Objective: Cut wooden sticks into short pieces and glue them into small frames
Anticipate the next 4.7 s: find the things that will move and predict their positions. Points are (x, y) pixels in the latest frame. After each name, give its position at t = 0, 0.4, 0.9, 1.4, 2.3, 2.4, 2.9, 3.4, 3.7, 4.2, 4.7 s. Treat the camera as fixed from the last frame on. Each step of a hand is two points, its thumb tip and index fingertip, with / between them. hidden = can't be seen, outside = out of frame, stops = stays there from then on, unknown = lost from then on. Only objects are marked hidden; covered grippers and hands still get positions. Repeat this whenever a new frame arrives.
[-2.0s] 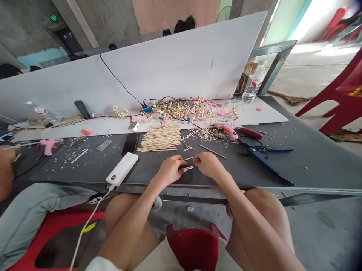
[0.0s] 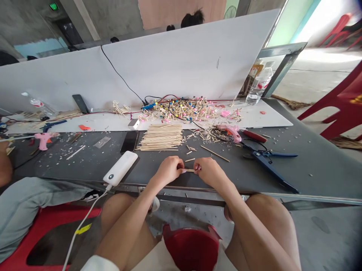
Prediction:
left hand: (184, 170)/(183, 171) (183, 166)/(182, 167) (183, 166)/(186, 168) (183, 167)/(186, 170) (187, 168)/(191, 171) stops

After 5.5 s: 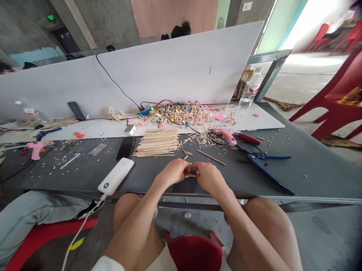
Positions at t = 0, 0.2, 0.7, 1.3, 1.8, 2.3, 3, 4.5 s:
right hand: (202, 175)/(193, 171) (201, 173)/(194, 171) (202, 173)/(195, 171) (201, 174)/(197, 175) (201, 174)/(197, 175) (200, 174)/(195, 175) (202, 176)/(194, 176) (203, 175)/(198, 176)

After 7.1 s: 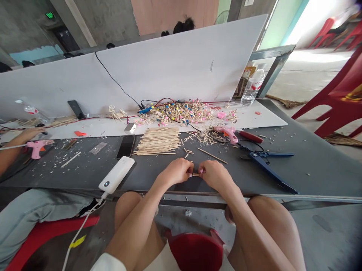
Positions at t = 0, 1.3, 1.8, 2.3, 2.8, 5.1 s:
right hand: (204, 172)/(200, 173) (207, 174)/(202, 174) (205, 174)/(202, 173) (204, 173)/(202, 174) (204, 173)/(200, 175) (231, 143)/(233, 141)

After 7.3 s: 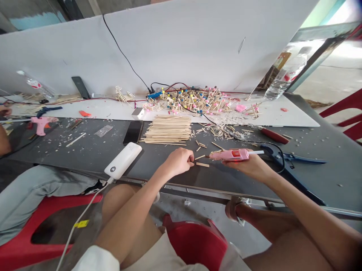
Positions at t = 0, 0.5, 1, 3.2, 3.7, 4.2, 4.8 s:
short wooden sticks held side by side: (203, 165) (203, 165) (204, 165) (198, 157) (194, 157) (195, 161) (194, 162)
pink hot glue gun: (232, 155) (241, 150) hidden hidden (231, 153) (223, 156) (214, 159)
left hand: (193, 165)/(193, 164) (196, 164)/(197, 164) (193, 163)/(196, 162) (189, 155)/(189, 159) (188, 159)/(189, 156) (187, 163)/(188, 158) (187, 163)/(189, 159)
right hand: (224, 163)/(213, 156) (231, 157)/(221, 148) unknown

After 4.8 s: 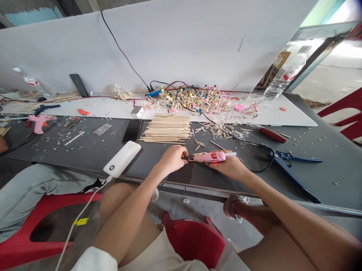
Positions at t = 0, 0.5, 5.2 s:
pink hot glue gun: (212, 157) (212, 157) (220, 156)
right hand: (210, 162)/(205, 163) (212, 161)/(203, 158) (220, 162)/(210, 158)

